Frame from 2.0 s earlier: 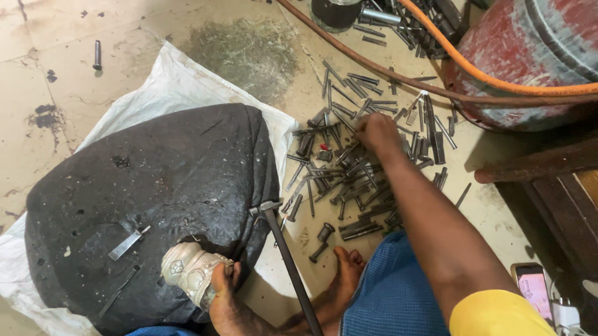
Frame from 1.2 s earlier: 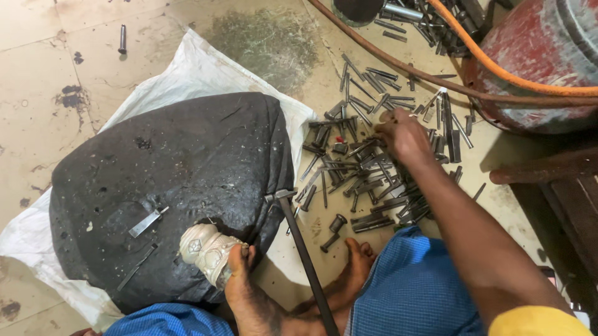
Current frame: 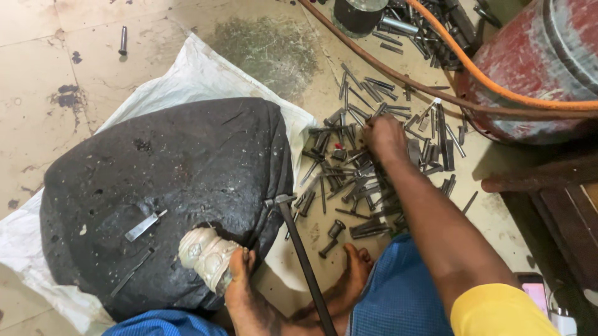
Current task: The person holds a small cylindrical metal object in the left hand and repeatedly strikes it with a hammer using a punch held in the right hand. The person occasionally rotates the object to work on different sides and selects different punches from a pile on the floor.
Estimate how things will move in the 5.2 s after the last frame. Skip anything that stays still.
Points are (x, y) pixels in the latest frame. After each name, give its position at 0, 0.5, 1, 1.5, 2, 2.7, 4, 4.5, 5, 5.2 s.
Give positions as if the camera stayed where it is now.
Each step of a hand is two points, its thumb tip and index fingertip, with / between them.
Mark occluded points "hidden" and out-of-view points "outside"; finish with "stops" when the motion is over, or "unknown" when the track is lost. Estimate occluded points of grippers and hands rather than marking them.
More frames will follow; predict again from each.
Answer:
hammer with dark handle: (301, 253) (301, 253) (301, 253) (307, 248) (293, 231) (242, 257) (273, 230) (294, 246) (273, 244) (267, 245)
slim dark steel punch: hidden hidden hidden (116, 240) (170, 244) (180, 246) (174, 247) (173, 249) (162, 249) (170, 245)
left hand: (250, 261)/(241, 252) (240, 261)/(229, 248) (218, 303)/(211, 305) (131, 243)/(122, 234) (171, 258)/(166, 242) (174, 252)/(171, 239) (169, 251)/(171, 240) (165, 254)/(172, 241) (156, 252)/(164, 242) (162, 253)/(168, 238)
right hand: (365, 126)/(366, 123) (329, 206)/(333, 216) (278, 313)/(282, 273) (300, 260)/(306, 235) (316, 294)/(311, 247) (292, 313)/(269, 277) (313, 305)/(307, 267) (297, 309)/(285, 281) (312, 301)/(301, 270) (306, 305)/(298, 273)

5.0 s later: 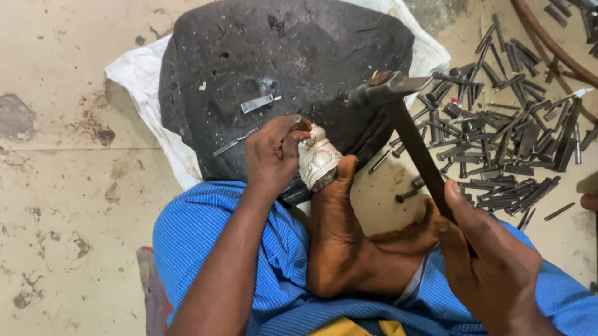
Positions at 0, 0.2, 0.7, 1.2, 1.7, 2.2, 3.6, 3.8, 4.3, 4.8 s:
hammer with dark handle: (420, 157) (424, 154) (402, 154) (370, 160) (403, 160) (381, 156) (417, 172) (388, 193) (385, 207) (385, 207)
slim dark steel punch: (301, 125) (304, 126) (307, 130) (312, 132) (311, 132) (309, 131) (242, 109) (227, 109) (237, 109) (262, 112)
left hand: (296, 125)/(302, 119) (296, 130)/(303, 119) (301, 132)/(302, 121) (308, 136)/(308, 127) (309, 135)/(308, 126) (308, 134)/(306, 127) (246, 110)/(247, 109) (233, 108)/(232, 107) (243, 110)/(239, 112) (262, 120)/(253, 121)
right hand: (446, 221)/(456, 187) (447, 219)/(464, 185) (428, 216)/(434, 186) (415, 225)/(414, 191) (438, 230)/(436, 188) (424, 222)/(418, 189) (424, 223)/(426, 190) (391, 220)/(391, 194) (397, 218)/(398, 191) (398, 212)/(398, 188)

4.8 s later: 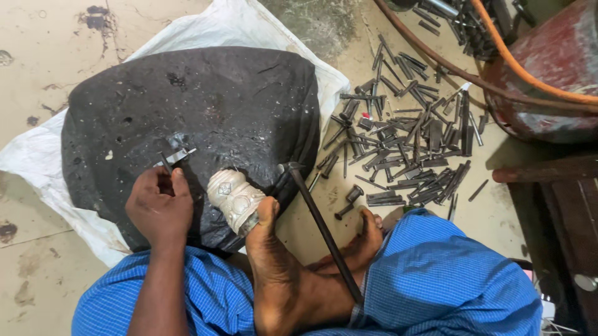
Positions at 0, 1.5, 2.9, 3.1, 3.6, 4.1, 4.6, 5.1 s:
thin dark steel punch: hidden hidden hidden hidden hidden (407, 85) (379, 103) (225, 204)
left hand: (176, 171)/(167, 175) (174, 179)/(146, 168) (162, 181)/(113, 171) (157, 189)/(110, 177) (145, 195)/(97, 185) (151, 171)/(102, 170) (177, 183)/(174, 176) (231, 206)/(233, 186)
right hand: (331, 229)/(327, 206) (332, 244)/(329, 227) (327, 270)/(327, 253) (333, 261)/(325, 244) (386, 159)/(390, 143) (409, 85)/(404, 80) (388, 104)/(383, 100) (269, 230)/(264, 217)

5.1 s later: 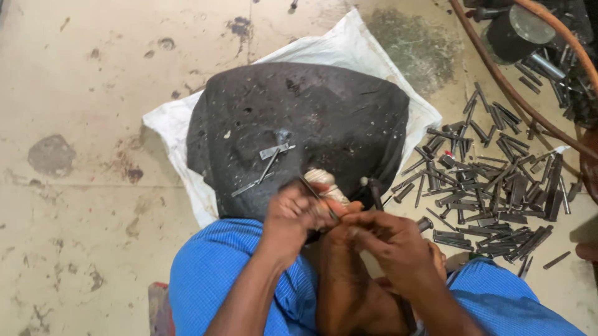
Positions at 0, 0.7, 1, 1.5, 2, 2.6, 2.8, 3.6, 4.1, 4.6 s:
hammer with dark handle: (383, 219) (423, 235) (438, 204) (410, 168) (358, 179) (344, 178) (421, 122) (364, 179) (396, 168) (410, 239)
thin dark steel punch: (318, 198) (285, 165) (299, 166) (299, 162) (301, 163) (302, 165) (298, 164) (305, 167) (271, 164) (301, 187)
left hand: (323, 201)/(326, 185) (298, 164)/(294, 162) (310, 170)/(305, 166) (310, 172)/(306, 170) (309, 172)/(307, 166) (307, 172)/(306, 167) (309, 169)/(305, 168) (309, 172)/(308, 166) (286, 164)/(281, 163) (304, 184)/(307, 181)
right hand: (353, 231)/(346, 219) (422, 249)/(411, 235) (451, 253)/(452, 219) (444, 232)/(445, 180) (410, 244)/(383, 188) (392, 234)/(376, 216) (487, 221)/(482, 161) (430, 256)/(398, 194) (445, 248)/(440, 193) (424, 285)/(426, 251)

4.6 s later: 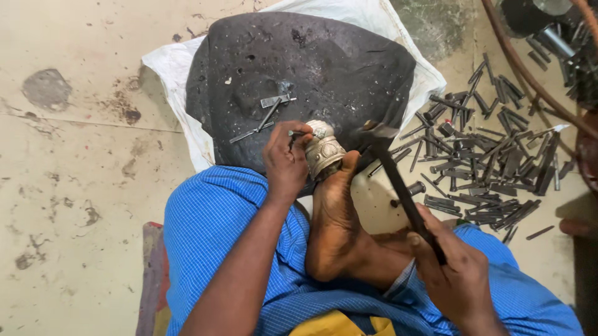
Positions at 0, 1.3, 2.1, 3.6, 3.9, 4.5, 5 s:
hammer with dark handle: (404, 194) (384, 167) (409, 164) (456, 151) (437, 161) (428, 139) (437, 113)
thin dark steel punch: (299, 134) (307, 134) (296, 131) (281, 114) (321, 101) (332, 104) (335, 108)
left hand: (303, 133)/(306, 129) (312, 136)/(308, 130) (304, 130)/(299, 126) (293, 115)/(288, 107) (327, 112)/(324, 110) (329, 121)/(327, 114) (328, 123)/(330, 113)
right hand: (413, 236)/(418, 205) (433, 223)/(419, 189) (440, 205)/(441, 179) (460, 199)/(477, 169) (443, 204)/(456, 172) (438, 182)/(445, 139) (449, 155)/(453, 114)

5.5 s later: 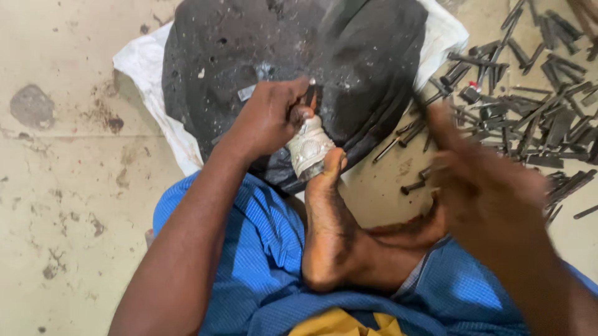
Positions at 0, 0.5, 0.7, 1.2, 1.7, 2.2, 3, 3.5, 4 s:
hammer with dark handle: (411, 93) (446, 83) (455, 76) (393, 112) (407, 96) (433, 168) (398, 171) (405, 168) (369, 177)
thin dark steel punch: (309, 94) (301, 88) (307, 90) (311, 92) (309, 96) (270, 85) (321, 111) (325, 115) (327, 122)
left hand: (310, 110)/(304, 101) (302, 104)/(299, 104) (308, 110)/(300, 101) (306, 113)/(300, 100) (304, 113)/(305, 101) (277, 100)/(275, 92) (315, 120)/(309, 112) (319, 118)/(314, 115) (314, 127)/(319, 122)
right hand: (440, 160)/(436, 115) (468, 159)/(471, 106) (489, 166)/(492, 120) (430, 167)/(419, 134) (434, 156)/(435, 109) (432, 224)/(444, 187) (392, 235)/(410, 205) (394, 239)/(413, 209) (389, 238)/(403, 216)

